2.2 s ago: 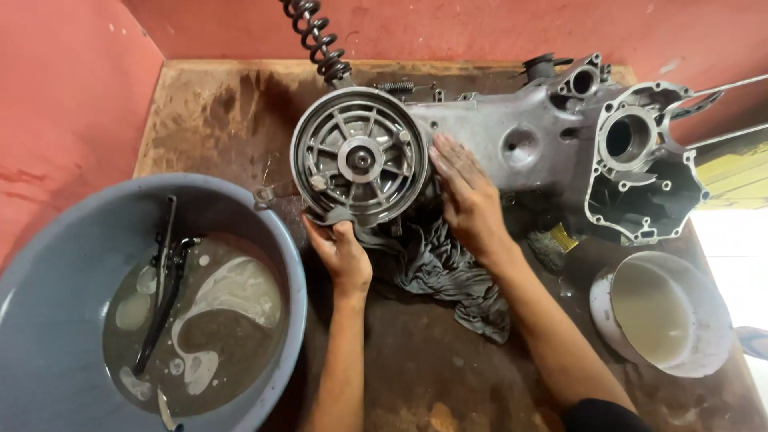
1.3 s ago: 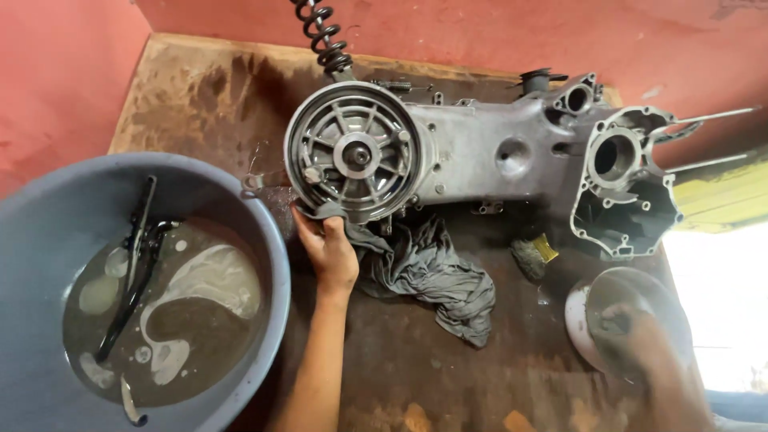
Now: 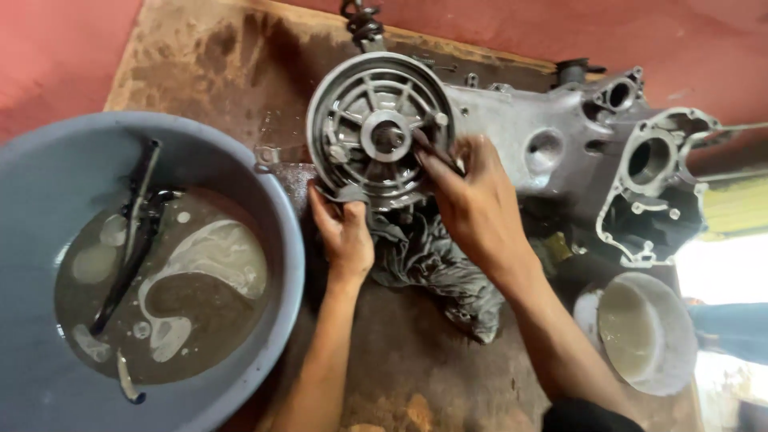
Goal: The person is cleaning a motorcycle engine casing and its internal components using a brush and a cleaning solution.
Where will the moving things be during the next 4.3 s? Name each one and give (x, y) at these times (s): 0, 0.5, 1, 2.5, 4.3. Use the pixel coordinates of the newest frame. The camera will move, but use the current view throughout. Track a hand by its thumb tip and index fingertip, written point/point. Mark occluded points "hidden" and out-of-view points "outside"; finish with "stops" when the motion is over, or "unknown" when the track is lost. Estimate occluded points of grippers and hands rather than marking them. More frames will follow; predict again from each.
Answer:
folded dark sandpaper piece: (439, 154) (437, 147) (467, 117) (400, 190) (350, 177)
crumpled grey rag: (430, 264) (427, 265) (440, 260) (401, 255) (462, 266)
left hand: (354, 193)/(330, 167) (355, 196)/(326, 168) (356, 197)/(326, 166) (355, 208)/(357, 203) (322, 212)/(349, 186)
right hand: (448, 187)/(424, 151) (429, 195)/(413, 148) (462, 172)/(454, 139) (405, 230)/(398, 201) (344, 220)/(336, 178)

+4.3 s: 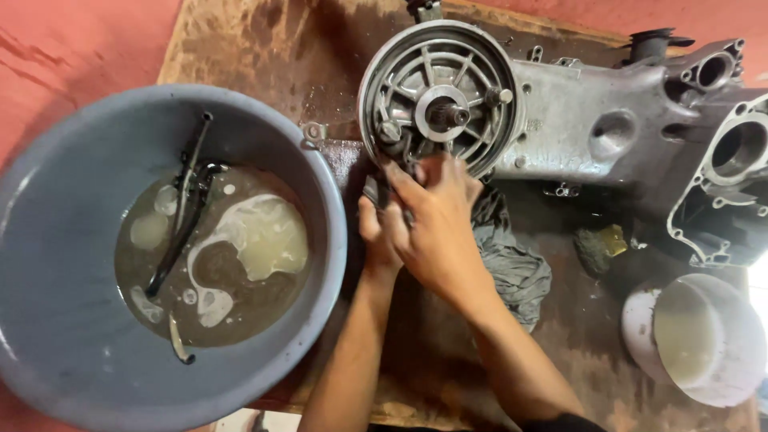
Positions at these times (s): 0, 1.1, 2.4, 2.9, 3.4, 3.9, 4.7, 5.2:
folded dark sandpaper piece: (402, 162) (379, 125) (391, 129) (369, 134) (388, 124) (378, 135) (374, 156) (389, 164)
crumpled grey rag: (506, 264) (503, 261) (504, 265) (480, 256) (488, 262) (494, 267) (497, 262) (504, 257)
left hand: (363, 196)/(393, 171) (391, 199)/(403, 163) (390, 177)/(439, 172) (361, 203)/(398, 197) (345, 211)/(381, 204) (341, 215)/(377, 208) (339, 224)/(373, 215) (337, 227)/(369, 217)
right hand: (392, 207)/(387, 163) (387, 202)/(384, 162) (371, 199)/(375, 180) (348, 199)/(352, 182) (341, 211)/(357, 185) (345, 198)/(360, 182) (347, 230)/(379, 196) (364, 224)/(398, 189)

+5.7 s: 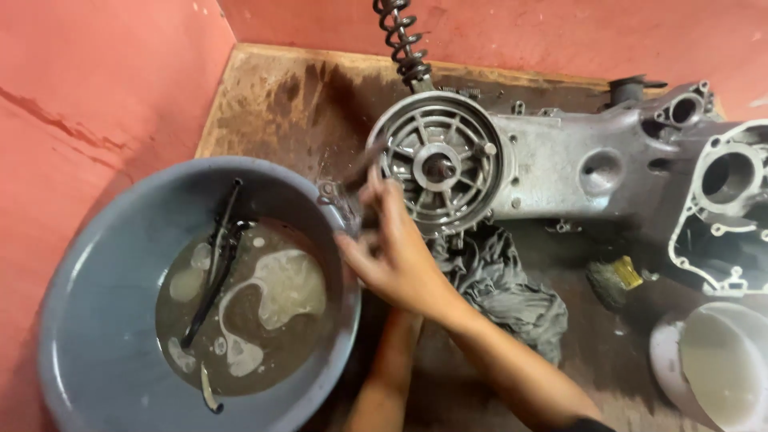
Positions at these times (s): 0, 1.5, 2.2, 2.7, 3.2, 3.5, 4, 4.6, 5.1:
folded dark sandpaper piece: (364, 166) (438, 241) (476, 226) (502, 181) (498, 198) (500, 141) (464, 116) (482, 122) (495, 162)
crumpled grey rag: (504, 286) (511, 280) (481, 298) (487, 295) (492, 293) (494, 296) (492, 310) (491, 300) (492, 304)
left hand: (346, 263)/(374, 251) (390, 233)/(419, 221) (402, 238)/(426, 221) (403, 238)/(424, 217) (406, 241)/(425, 218) (405, 242)/(424, 222) (400, 252)/(419, 232) (391, 249)/(405, 229) (392, 248)/(406, 225)
right hand: (339, 239)/(362, 190) (413, 297)/(423, 271) (489, 256)/(472, 234) (512, 212)/(497, 195) (514, 230)/(494, 219) (525, 216)/(514, 189) (523, 154)/(491, 143) (524, 168)/(498, 175) (520, 210)/(497, 208)

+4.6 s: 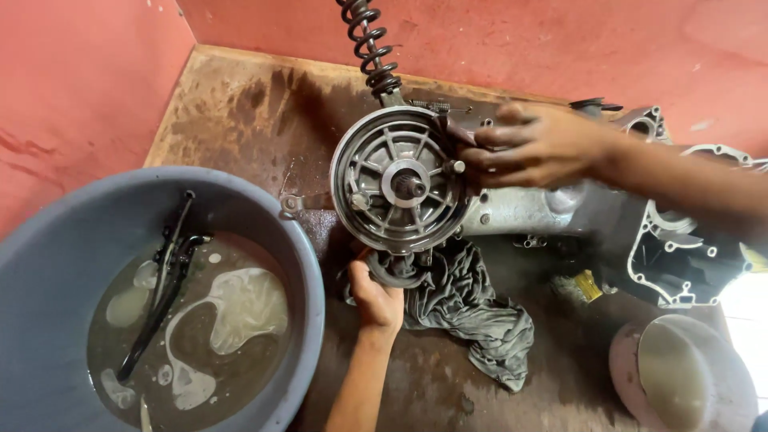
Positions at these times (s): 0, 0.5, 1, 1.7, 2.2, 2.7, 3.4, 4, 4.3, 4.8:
folded dark sandpaper piece: (456, 130) (469, 168) (450, 149) (410, 107) (380, 131) (396, 123) (470, 148) (438, 117) (350, 154) (359, 159)
crumpled grey rag: (463, 306) (465, 310) (464, 329) (467, 310) (464, 309) (462, 309) (466, 306) (462, 302) (464, 303) (467, 315)
left hand: (363, 257)/(377, 237) (364, 256)/(378, 233) (361, 255)/(384, 230) (365, 255)/(382, 233) (362, 251)/(379, 228) (364, 252)/(383, 229) (359, 249)/(379, 225) (347, 244)/(375, 219) (346, 245)/(369, 219) (352, 244)/(376, 225)
right hand: (495, 175)/(472, 181) (493, 216)/(471, 213) (432, 278)/(412, 252) (444, 133)/(440, 113) (393, 132)/(396, 123) (415, 133)/(409, 122) (471, 178)/(486, 173) (447, 132)/(455, 114) (352, 143)/(351, 130) (360, 151)/(351, 141)

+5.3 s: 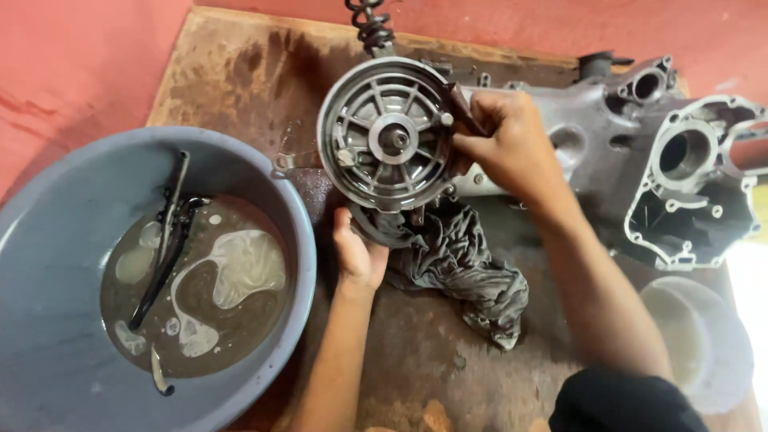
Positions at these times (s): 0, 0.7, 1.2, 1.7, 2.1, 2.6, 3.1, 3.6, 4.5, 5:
folded dark sandpaper piece: (466, 110) (514, 141) (490, 135) (469, 171) (477, 107) (477, 105) (477, 103) (503, 214) (671, 346) (713, 368)
left hand: (345, 203)/(368, 178) (364, 212)/(382, 198) (359, 211)/(378, 191) (359, 214)/(379, 190) (365, 209)/(387, 186) (369, 211)/(386, 191) (373, 212)/(384, 197) (393, 217)/(397, 202) stops
right hand: (454, 135)/(474, 137) (500, 143)/(531, 129) (467, 173)/(494, 106) (475, 190)/(471, 136) (477, 166)/(470, 118) (473, 126)/(458, 80) (486, 163)/(472, 107) (537, 261)/(522, 218) (660, 344)/(668, 329) (732, 350)/(730, 349)

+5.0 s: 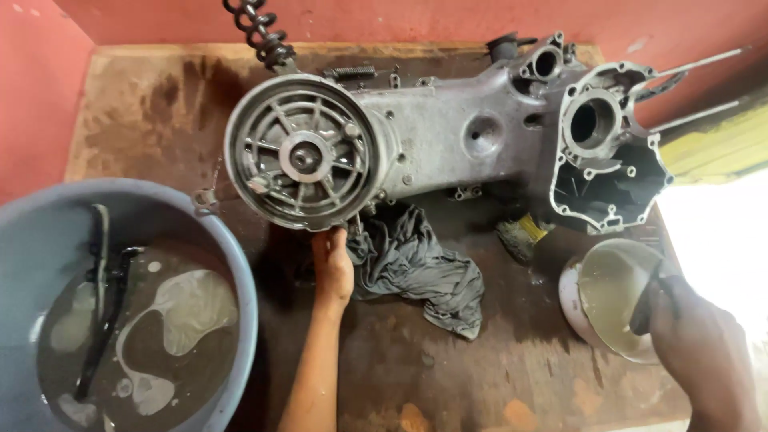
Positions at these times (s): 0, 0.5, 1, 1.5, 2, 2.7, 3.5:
folded dark sandpaper piece: (648, 302) (392, 113) (389, 108) (386, 104) (383, 100) (385, 134) (404, 162)
crumpled grey rag: (418, 264) (411, 269) (410, 261) (413, 260) (408, 268) (404, 273) (398, 262)
left hand: (338, 228)/(339, 214) (345, 230)/(346, 216) (336, 225)/(334, 213) (335, 224)/(337, 207) (344, 233)/(350, 222) (350, 236)/(320, 216) (350, 231)/(343, 214)
right hand: (659, 282)/(659, 281) (404, 173)/(388, 125) (377, 144)/(351, 91) (368, 110)/(342, 77) (389, 167)/(369, 117) (391, 195)/(371, 148) (389, 222)/(391, 175)

